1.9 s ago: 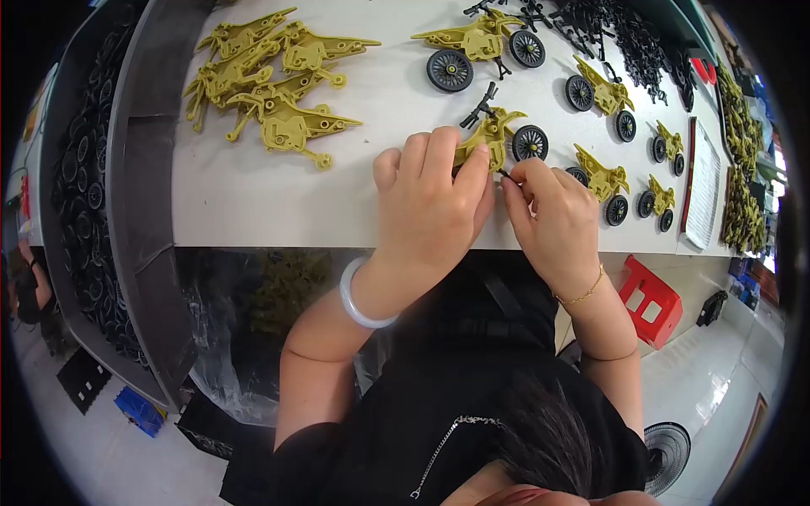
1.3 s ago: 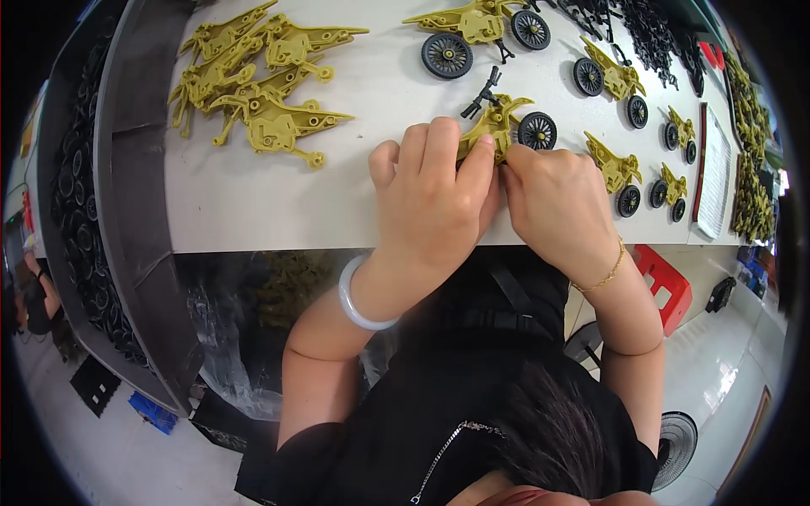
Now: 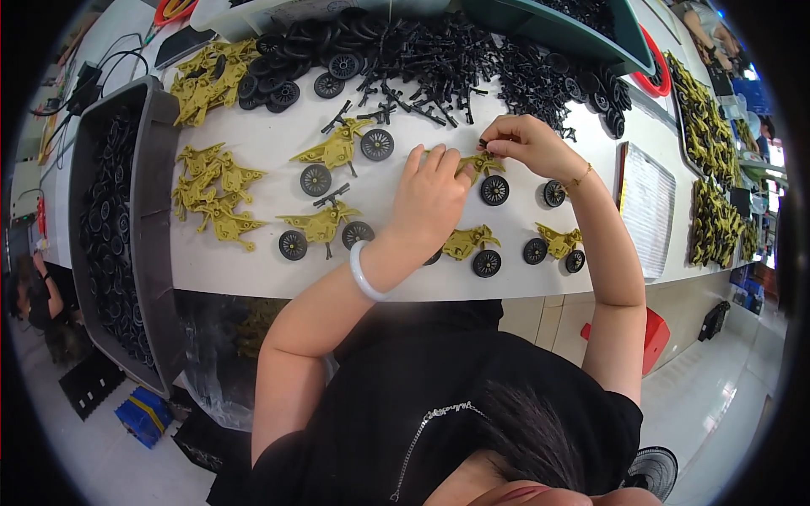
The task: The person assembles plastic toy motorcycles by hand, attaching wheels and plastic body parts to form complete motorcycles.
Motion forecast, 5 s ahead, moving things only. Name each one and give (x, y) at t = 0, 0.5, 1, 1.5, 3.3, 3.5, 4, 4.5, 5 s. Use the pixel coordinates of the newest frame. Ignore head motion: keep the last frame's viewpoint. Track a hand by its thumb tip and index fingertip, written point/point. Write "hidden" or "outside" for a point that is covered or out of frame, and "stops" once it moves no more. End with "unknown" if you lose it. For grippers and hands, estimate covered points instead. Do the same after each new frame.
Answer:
black toy handlebar: (483, 144) (470, 152) (463, 136) stops
black toy handlebar: hidden hidden hidden hidden hidden hidden (483, 95) (472, 225) (472, 223)
small black kickstand: hidden hidden (567, 130) (465, 188) hidden (466, 190) (457, 185) stops
left hand: (458, 186)/(466, 171) (461, 187)/(465, 174) (449, 188)/(458, 168) (452, 186)/(459, 170) (452, 187)/(458, 175) (450, 185)/(455, 171) (457, 244)/(472, 217) (449, 259)/(460, 245) (457, 259)/(462, 249)
right hand: (488, 147)/(483, 148) (478, 155)/(474, 148) (566, 138)/(574, 136) (477, 194)/(481, 192) (481, 192)/(484, 194) (482, 187)/(490, 187) (495, 96)/(494, 86) (488, 223)/(486, 218) (493, 220)/(489, 214)

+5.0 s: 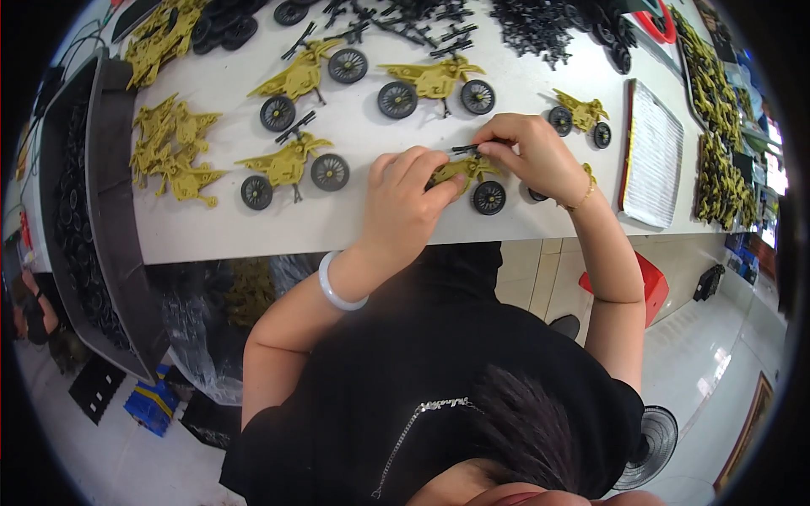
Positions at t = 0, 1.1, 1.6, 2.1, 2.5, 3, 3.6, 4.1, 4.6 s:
black toy handlebar: (466, 149) (445, 126) stops
black toy handlebar: hidden hidden hidden hidden hidden (468, 27) (580, 95) stops
small black kickstand: hidden (468, 181) (459, 182) (450, 176) (442, 190) stops
left hand: (450, 195)/(455, 184) (448, 204)/(458, 169) (453, 203)/(460, 170) (454, 204)/(460, 169) (432, 202)/(446, 169) (483, 206)/(506, 185) (558, 127)/(564, 121) stops
right hand: (489, 149)/(484, 143) (484, 189)/(487, 184) (475, 194)/(484, 199) (475, 191)/(485, 194) (480, 188)/(489, 180) (484, 36)/(468, 25) (582, 98)/(571, 89) (573, 95)/(567, 93) (576, 95)/(571, 91)

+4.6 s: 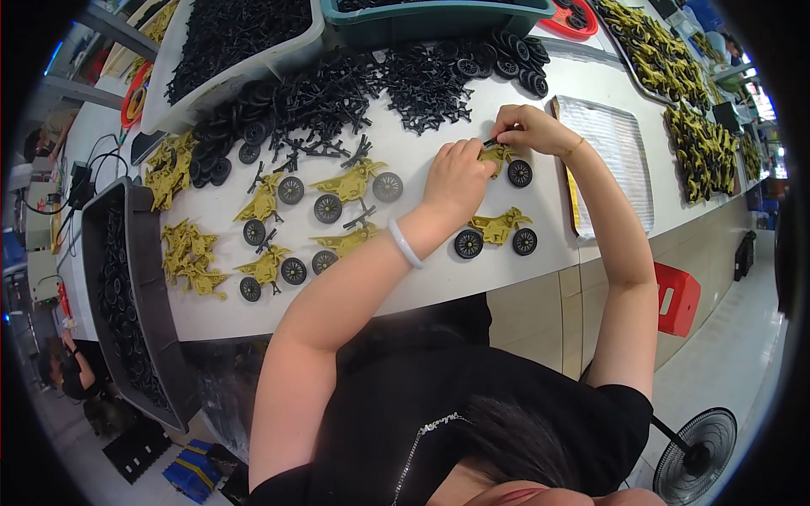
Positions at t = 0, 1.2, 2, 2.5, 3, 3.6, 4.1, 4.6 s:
black toy handlebar: (492, 142) (471, 132) stops
black toy handlebar: hidden hidden hidden (377, 98) (498, 212) (496, 212) (485, 198) (485, 198)
small black kickstand: hidden hidden hidden hidden hidden hidden (475, 90) (514, 231)
left hand: (483, 175)/(492, 170) (469, 170)/(478, 170) (471, 173)/(477, 164) (479, 254)/(483, 236) (483, 250)/(487, 240) (486, 245)/(487, 240) (481, 256)/(486, 242) (477, 251)/(486, 226)
right hand: (500, 141)/(496, 139) (493, 179)/(502, 184) (489, 137)/(499, 138) (401, 102)/(396, 94) (516, 212)/(508, 207) (513, 213)/(509, 208) (475, 97)/(483, 90) (516, 233)/(520, 232)

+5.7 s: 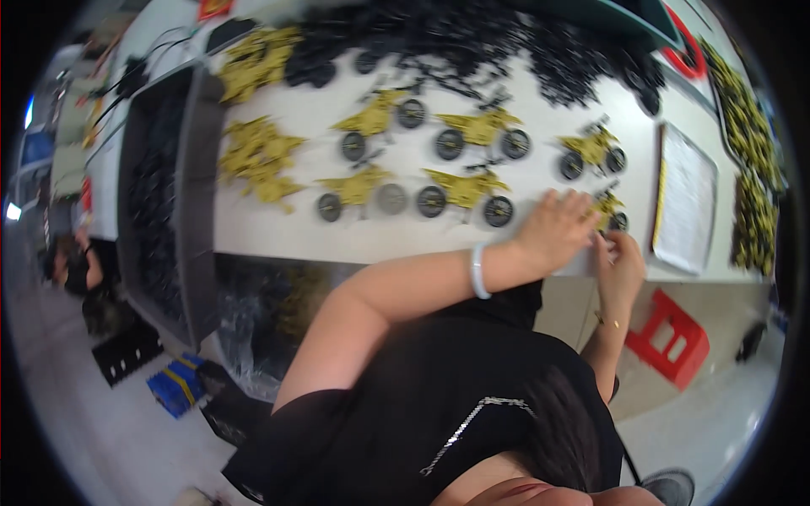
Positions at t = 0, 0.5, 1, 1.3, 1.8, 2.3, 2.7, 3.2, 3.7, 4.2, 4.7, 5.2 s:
yellow toy motorcycle: (358, 188) (358, 188) (358, 188) (358, 188) (360, 198) (363, 212) (361, 215) (362, 217) (367, 213) (365, 219) (375, 239) (382, 246)
yellow plastic body shell: (275, 187) (280, 156) (288, 217) (294, 216) (315, 216) (363, 211) (362, 214) (361, 215) (368, 212) (365, 219) (372, 236) (380, 241)
left hand: (583, 241)/(593, 215) (309, 145)/(311, 130) (264, 222)/(252, 213) (295, 235)/(276, 216) (333, 239)/(302, 212) (374, 231)/(354, 202) (370, 234)/(359, 212) (365, 239)/(353, 218) (366, 234)/(360, 210) (362, 234)/(339, 204) (382, 256)/(381, 218) (385, 252)/(389, 229)
right hand: (602, 239)/(612, 239) (528, 244)/(532, 243) (433, 234)/(424, 202) (449, 226)/(447, 193) (376, 219)/(389, 220) (391, 234)/(402, 235) (390, 236)/(400, 237) (391, 238)/(398, 238) (392, 238)/(399, 239) (398, 241)/(403, 239) (415, 258)/(412, 249) (423, 264)/(413, 256)

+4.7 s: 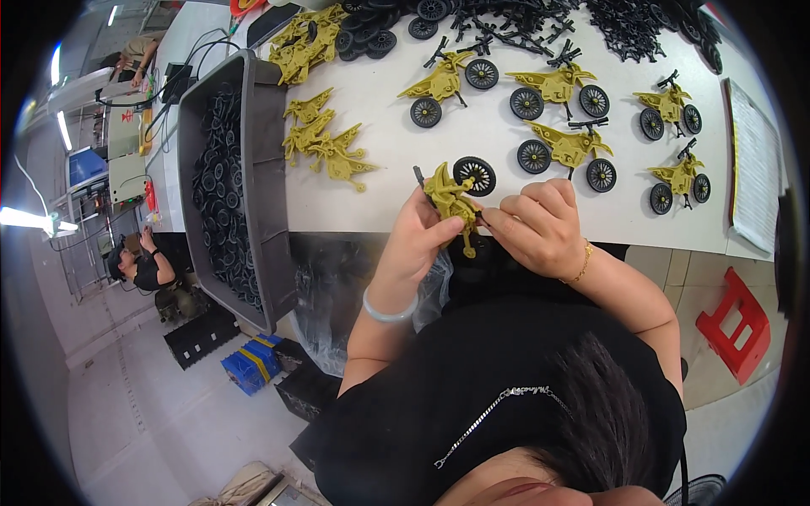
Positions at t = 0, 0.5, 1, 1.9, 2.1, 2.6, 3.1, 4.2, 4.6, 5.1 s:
yellow toy motorcycle: (456, 202) (465, 208) (481, 210) (558, 217) (573, 223) (708, 138) (733, 104) (741, 104) stops
yellow toy motorcycle: (444, 82) (444, 82) (444, 82) (444, 82) (444, 82) (444, 82) (444, 82) (444, 82) (444, 84) (446, 152)
yellow plastic body shell: (452, 202) (460, 207) (475, 208) hidden hidden hidden hidden hidden hidden hidden
yellow plastic body shell: hidden hidden hidden hidden hidden hidden hidden (320, 142) (338, 158) (418, 210)
yellow plastic body shell: (344, 167) (344, 167) (344, 167) (344, 167) (344, 167) (344, 167) (344, 167) (342, 175) (360, 178) (360, 178)
left hand: (463, 223)/(459, 183) (467, 219)/(468, 194) (489, 225)/(486, 193) (513, 230)/(512, 194) (511, 230)/(518, 205) (571, 231)/(571, 186) (539, 210)/(540, 187) (306, 143)/(298, 134) (306, 170)/(302, 158) (409, 227)/(399, 202)
right hand: (498, 224)/(495, 214) (507, 230)/(496, 221) (513, 235)/(515, 227) (562, 231)/(565, 192) (568, 232)/(577, 204) (720, 143)/(714, 130) (747, 105)/(744, 106) (579, 185)/(575, 167) (471, 115)/(479, 106) (475, 172)/(483, 175)

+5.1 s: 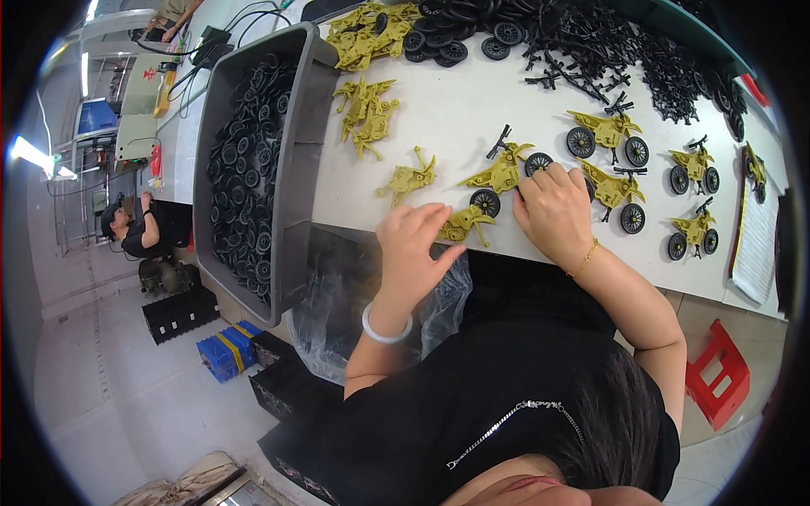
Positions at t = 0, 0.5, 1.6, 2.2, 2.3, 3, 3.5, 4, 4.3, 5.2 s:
yellow toy motorcycle: (504, 173) (509, 186) (510, 190) (529, 218) (531, 217) (546, 232) (552, 231) (549, 236) (555, 220) (574, 186)
yellow plastic body shell: (461, 224) (499, 192) (500, 191) (511, 218) (513, 217) (536, 231) (543, 231) (542, 236) (547, 221) (560, 184)
left hand: (447, 239)/(444, 213) (494, 218)/(483, 186) (499, 204)/(489, 184) (508, 228)/(510, 190) (510, 226)/(511, 189) (531, 245)/(534, 205) (533, 210)/(551, 207) (547, 238)/(554, 215) (549, 237)/(555, 209) (561, 203)/(561, 171)
right hand: (522, 197)/(530, 201) (522, 218)/(534, 222) (532, 223)/(536, 224) (552, 255)/(549, 240) (555, 253)/(552, 238) (565, 227)/(563, 204) (572, 219)/(570, 202) (565, 224)/(561, 208) (568, 214)/(564, 198) (588, 224)/(590, 217)

